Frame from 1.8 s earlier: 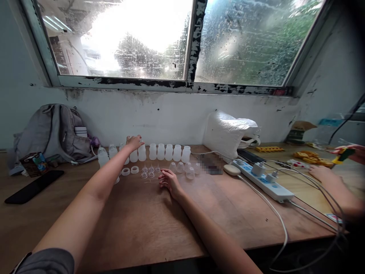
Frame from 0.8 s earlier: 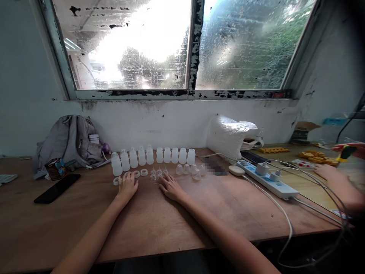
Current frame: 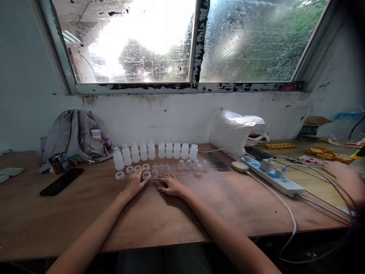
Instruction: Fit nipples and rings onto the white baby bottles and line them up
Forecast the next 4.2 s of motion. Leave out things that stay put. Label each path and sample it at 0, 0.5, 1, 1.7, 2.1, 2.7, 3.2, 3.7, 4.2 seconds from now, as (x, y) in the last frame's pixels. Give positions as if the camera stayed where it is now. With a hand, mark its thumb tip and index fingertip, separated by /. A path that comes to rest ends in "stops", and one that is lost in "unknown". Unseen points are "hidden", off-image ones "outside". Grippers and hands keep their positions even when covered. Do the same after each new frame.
white screw ring: (147, 176) (154, 179) (156, 184) (156, 184) (156, 177) (165, 176) (166, 177) (161, 175) (161, 173)
clear silicone nipple: (156, 179) (159, 184) (157, 185) (157, 185) (156, 179) (166, 176) (166, 177) (162, 172) (162, 171)
left hand: (149, 179)/(147, 171) (155, 183)/(156, 176) (158, 190)/(159, 178) (157, 191)/(157, 180) (154, 180)/(154, 177) (166, 181)/(167, 173) (166, 183)/(167, 175) (158, 173)/(160, 170) (165, 177)/(163, 169)
right hand: (158, 190)/(153, 180) (162, 184)/(158, 186) (164, 182)/(158, 180) (158, 181)/(158, 182) (158, 180)/(157, 173) (168, 176)/(170, 175) (167, 177)/(170, 176) (167, 169)/(168, 165) (166, 170)/(168, 172)

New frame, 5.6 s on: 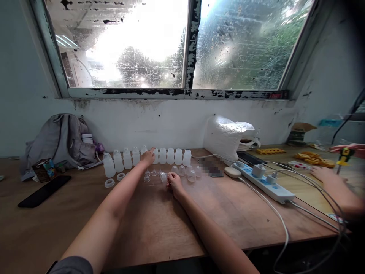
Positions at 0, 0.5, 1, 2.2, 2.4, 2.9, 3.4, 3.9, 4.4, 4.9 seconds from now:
white baby bottle: (155, 156) (155, 158) (151, 178) (152, 182) (152, 182) (153, 184) (151, 184) (152, 183) (157, 189) (155, 186)
left hand: (155, 154)/(155, 149) (156, 152)/(155, 152) (151, 171)/(148, 166) (153, 188)/(154, 176) (153, 188)/(154, 176) (153, 190)/(156, 178) (153, 183)/(153, 179) (157, 190)/(155, 179) (163, 193)/(162, 187) (158, 192)/(157, 178)
right hand: (167, 173)/(169, 176) (167, 174)/(169, 176) (168, 173)/(168, 173) (167, 171)/(169, 173) (167, 171)/(169, 174) (166, 172)/(170, 179) (166, 169)/(166, 175) (162, 174)/(160, 175) stops

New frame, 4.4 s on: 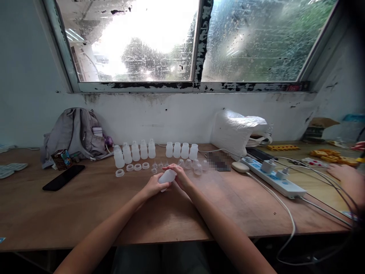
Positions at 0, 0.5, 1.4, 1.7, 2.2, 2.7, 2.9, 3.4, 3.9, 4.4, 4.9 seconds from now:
white baby bottle: (166, 179) (164, 176) (160, 175) (159, 175) (162, 177) (162, 177) (161, 177) (162, 177) (162, 179) (165, 180) (165, 179)
clear silicone nipple: hidden hidden (171, 169) (171, 169) (173, 172) (173, 172) (173, 172) (174, 171) (174, 178) (178, 178) (177, 178)
clear bottle cap: (198, 170) (198, 170) (191, 165) (190, 165) (177, 170) (174, 172) (174, 172) (174, 171) (174, 177) stops
left hand: (171, 184)/(170, 178) (166, 182)/(165, 169) (160, 181)/(161, 169) (160, 181)/(161, 169) (161, 183)/(163, 170) (161, 183)/(164, 170) (162, 182)/(164, 170) (162, 182)/(163, 170) (163, 185)/(166, 172) stops
right hand: (170, 167)/(170, 169) (170, 166)/(170, 167) (189, 164)/(188, 166) (189, 162)/(188, 163) (177, 162)/(179, 167) (176, 164)/(177, 169) (175, 165)/(176, 168) (175, 165)/(176, 168) (173, 164)/(171, 172) (174, 166)/(173, 173) unknown

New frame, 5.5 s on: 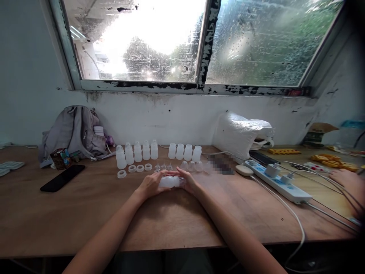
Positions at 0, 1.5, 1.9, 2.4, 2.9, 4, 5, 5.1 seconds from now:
white baby bottle: (167, 182) (170, 177) (165, 170) (162, 151) stops
white screw ring: (176, 182) (179, 176) (173, 165) (164, 145) stops
clear silicone nipple: (180, 182) (184, 176) (178, 164) hidden hidden (163, 141) stops
clear bottle cap: (181, 182) (184, 176) (177, 164) (165, 141) stops
white screw ring: (148, 167) (148, 167) (148, 167) (148, 167) (148, 167) (148, 167) (156, 168) (158, 169)
left hand: (169, 188)/(169, 172) (169, 180)/(169, 168) (165, 177)/(164, 164) (150, 172)/(151, 169) (149, 173)/(150, 169) (154, 174)/(151, 166) (156, 171)/(157, 166) (158, 173)/(158, 166)
right hand: (177, 168)/(169, 173) (184, 163)/(180, 168) (178, 160)/(176, 160) (163, 142)/(164, 138) (161, 143)/(162, 139) (172, 168)/(169, 163) (167, 175)/(161, 172) (169, 175)/(163, 171)

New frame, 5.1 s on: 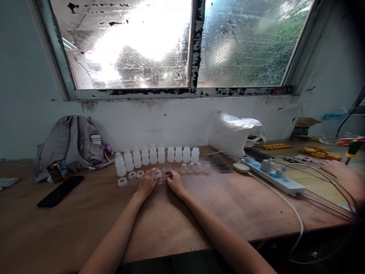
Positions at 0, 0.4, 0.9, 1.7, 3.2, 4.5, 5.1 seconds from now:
left hand: (159, 177)/(159, 170) (161, 182)/(160, 172) (161, 181)/(160, 174) (158, 172)/(160, 173) (158, 177)/(159, 174) (160, 176)/(161, 173) (161, 180)/(161, 177)
right hand: (170, 178)/(164, 175) (169, 179)/(164, 176) (168, 179)/(163, 177) (163, 178)/(163, 177) stops

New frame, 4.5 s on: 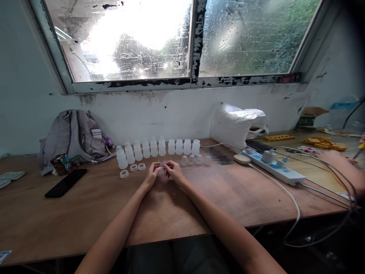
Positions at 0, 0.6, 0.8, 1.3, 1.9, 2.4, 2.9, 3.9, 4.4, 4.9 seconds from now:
white baby bottle: (172, 147) (172, 147) (172, 147) (170, 147) (172, 159) (164, 169) stops
white screw ring: (161, 171) (161, 170) (159, 169) (154, 168) (154, 165) (155, 164) (157, 167) stops
clear silicone nipple: (161, 173) (162, 172) (160, 171) (156, 169) (152, 166) (152, 164) (154, 167) hidden hidden hidden
left hand: (160, 168)/(161, 165) (162, 172)/(161, 169) (159, 171)/(159, 169) (156, 169)/(156, 169) (152, 162)/(154, 162) (152, 161)/(156, 162) (157, 164)/(156, 164) (157, 164)/(157, 164) (155, 162)/(155, 169) (155, 162)/(155, 166)
right hand: (164, 164)/(164, 167) (164, 167)/(164, 169) (165, 166)/(164, 167) (174, 145)/(172, 139) (171, 154)/(173, 150) (162, 172)/(163, 165) (167, 176)/(165, 163) (170, 172)/(166, 162) (170, 172)/(163, 163) (168, 174)/(165, 163)

